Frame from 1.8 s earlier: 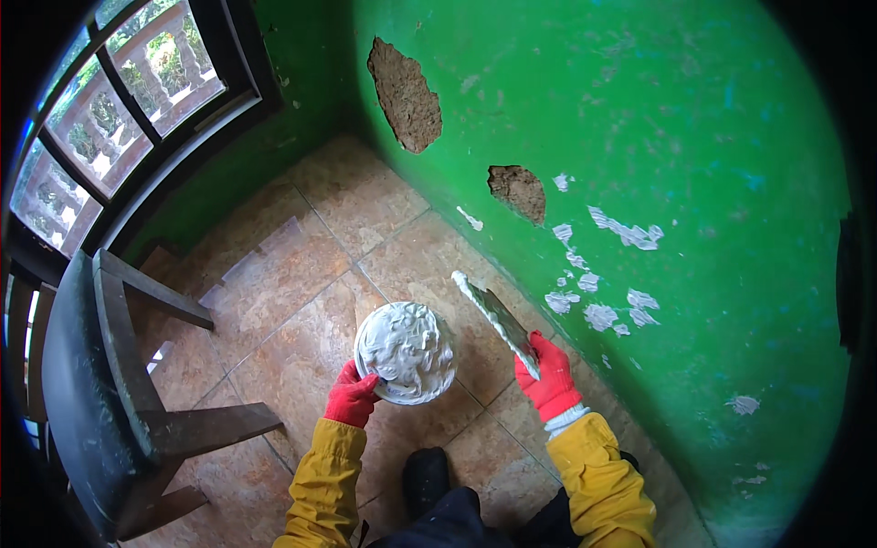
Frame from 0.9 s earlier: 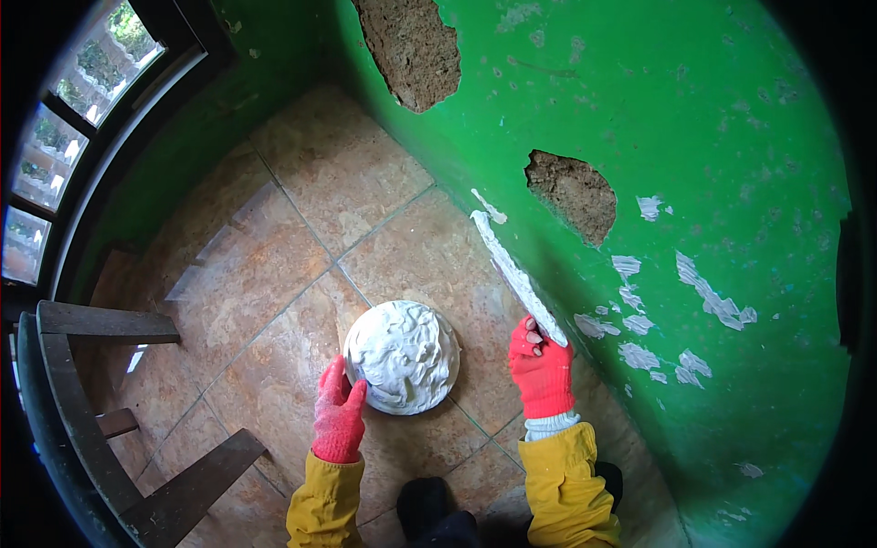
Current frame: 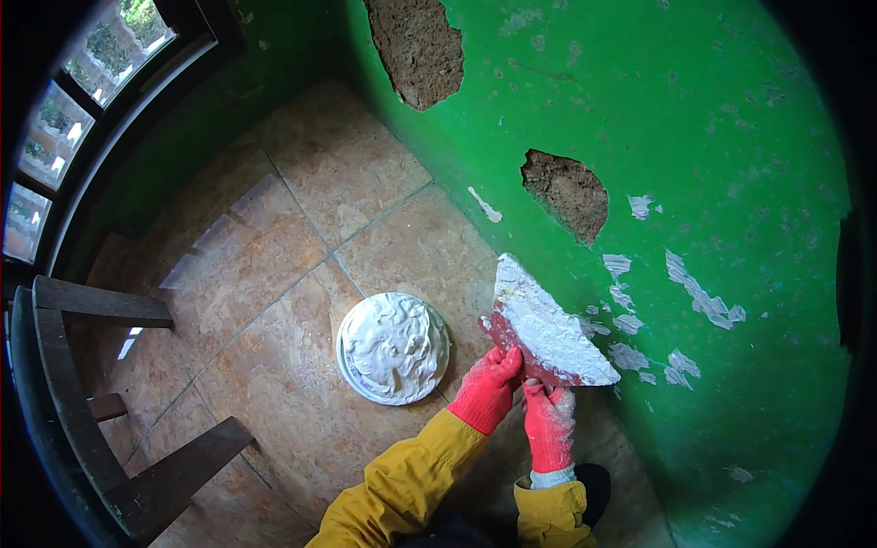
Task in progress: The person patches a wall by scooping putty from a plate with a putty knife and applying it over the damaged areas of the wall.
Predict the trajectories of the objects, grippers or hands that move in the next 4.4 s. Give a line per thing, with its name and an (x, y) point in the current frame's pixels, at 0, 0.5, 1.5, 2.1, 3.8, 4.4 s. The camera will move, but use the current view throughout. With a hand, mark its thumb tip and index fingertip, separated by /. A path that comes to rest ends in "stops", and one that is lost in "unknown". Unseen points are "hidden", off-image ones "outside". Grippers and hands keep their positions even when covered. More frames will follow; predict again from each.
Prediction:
wide red putty knife: (545, 333) (528, 256) (526, 243) (519, 239) (537, 261) (533, 254)
left hand: (511, 348)/(528, 343) (504, 413)/(526, 405) (445, 473)/(472, 486) stops
right hand: (533, 378)/(535, 371) (534, 304)/(535, 295) (531, 291)/(536, 294) (521, 285)/(528, 284) (546, 304)/(549, 307) (544, 299)/(553, 304)

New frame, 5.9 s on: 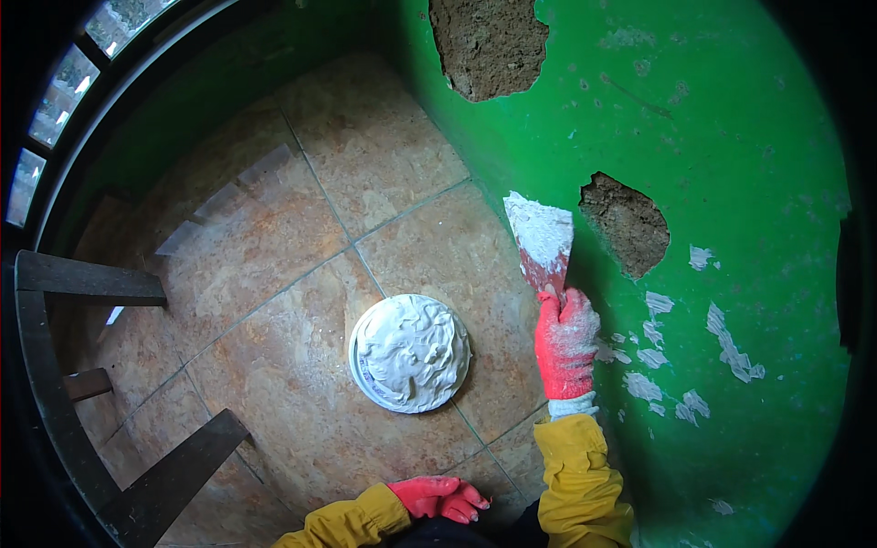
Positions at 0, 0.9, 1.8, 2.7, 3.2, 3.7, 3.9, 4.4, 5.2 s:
wide red putty knife: (543, 242) (501, 238) (559, 262) (568, 272) (577, 287) (571, 282) (582, 284) (568, 289) (571, 295)
right hand: (545, 297)/(558, 291) (514, 294)/(527, 267) (567, 305)/(572, 303) (572, 321)/(575, 330) (575, 334)/(578, 341) (575, 331)/(579, 338) (581, 330)/(583, 338) (571, 336)/(571, 343) (572, 347)/(576, 349)

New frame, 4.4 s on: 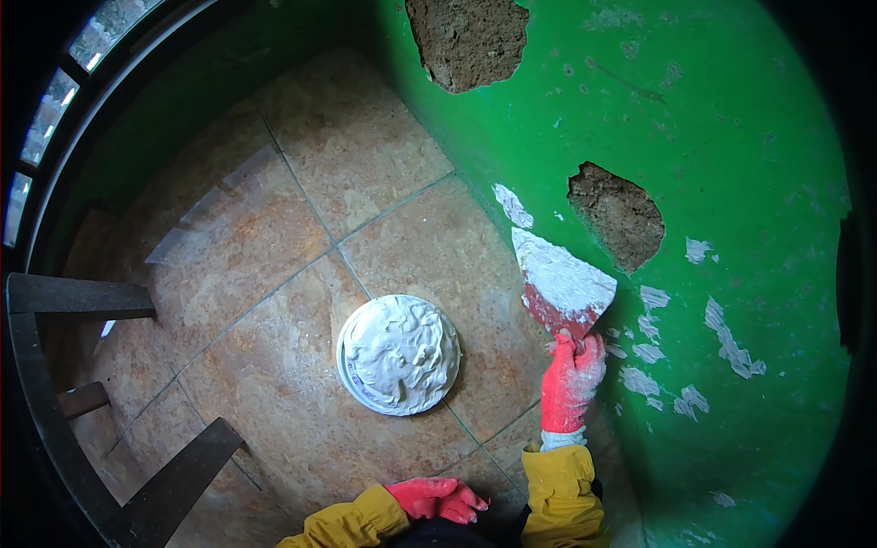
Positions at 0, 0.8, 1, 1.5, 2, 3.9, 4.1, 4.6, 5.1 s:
wide red putty knife: (562, 284) (565, 290) (554, 314) (519, 344) (514, 349) (518, 347) (540, 332) (569, 288) (604, 293)
left hand: (451, 483)/(473, 502) (453, 484)/(473, 501) (487, 477)/(497, 471) (537, 404)/(529, 408) (507, 395)/(500, 420) (533, 389)/(531, 393) (570, 398)/(560, 382) (495, 479)/(506, 474) (451, 496)/(476, 509)
right hand: (566, 332)/(566, 339) (568, 344)/(572, 345) (558, 372)/(565, 362) (534, 403)/(536, 406) (558, 402)/(562, 375) (570, 396)/(577, 355) (566, 376)/(575, 338) (580, 331)/(587, 308) (591, 338)/(595, 331)

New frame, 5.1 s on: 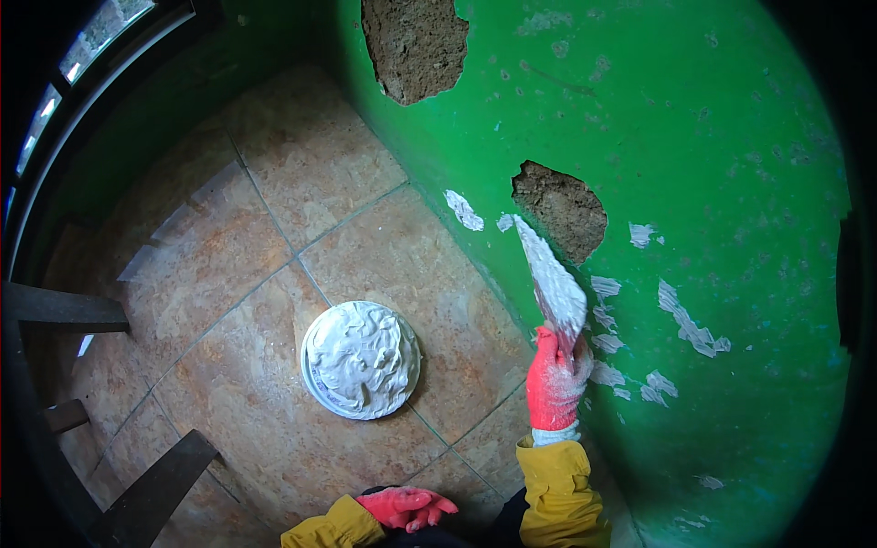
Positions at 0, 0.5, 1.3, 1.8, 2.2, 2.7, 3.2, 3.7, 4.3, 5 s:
wide red putty knife: (555, 288) (541, 287) (584, 295) (513, 274) (501, 249) (494, 243) (431, 278) (447, 195) (458, 194) (468, 242)
right hand: (545, 332)/(549, 326) (528, 332)/(531, 330) (561, 336)/(556, 334) (508, 316)/(503, 327) (500, 292)/(498, 312) (518, 301)/(519, 296) (486, 311)/(480, 287) (481, 200)/(494, 187) (484, 187)/(493, 175) (486, 267)/(497, 254)

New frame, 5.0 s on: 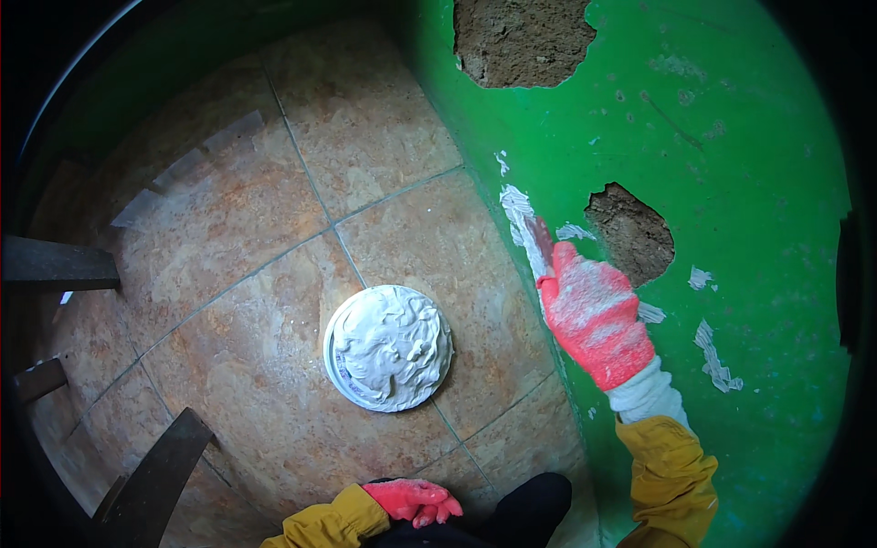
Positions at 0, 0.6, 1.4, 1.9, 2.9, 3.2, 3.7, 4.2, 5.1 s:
wide red putty knife: (534, 247) (491, 211) (542, 257) (550, 275) (522, 313) (516, 355) (543, 353) (553, 208) (547, 191)
left hand: (442, 494)/(458, 512) (440, 491)/(454, 511) (441, 492)/(456, 511) (438, 492)/(455, 511) (482, 483)/(487, 470) (490, 419)/(500, 423) (515, 419)/(522, 422) (415, 497)/(447, 510) (416, 498)/(444, 516)
right hand: (550, 276)/(561, 264) (493, 256)/(502, 228) (557, 274)/(567, 267) (575, 285)/(584, 283) (549, 375)/(539, 338) (544, 424)/(524, 396) (567, 396)/(572, 385) (574, 238)/(586, 247) (573, 217)/(587, 220)

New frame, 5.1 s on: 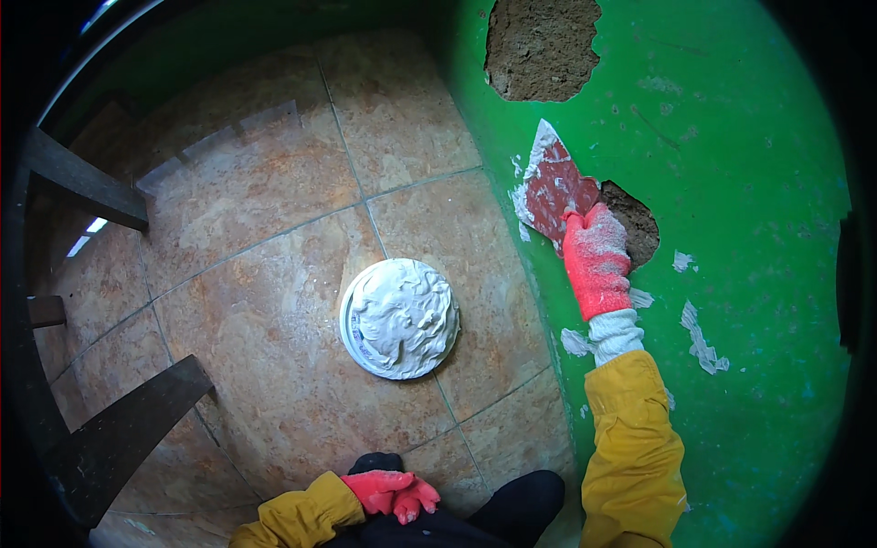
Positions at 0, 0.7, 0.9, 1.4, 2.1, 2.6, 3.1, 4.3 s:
wide red putty knife: (554, 189) (525, 274) (527, 272) (546, 254) (555, 253) (529, 265) (568, 198) (534, 347)
right hand: (574, 212)/(586, 217) (568, 304)/(557, 270) (575, 302)/(559, 271) (579, 276)/(558, 248) (583, 279)/(563, 250) (582, 290)/(569, 259) (585, 228)/(592, 230) (546, 389)/(542, 387)

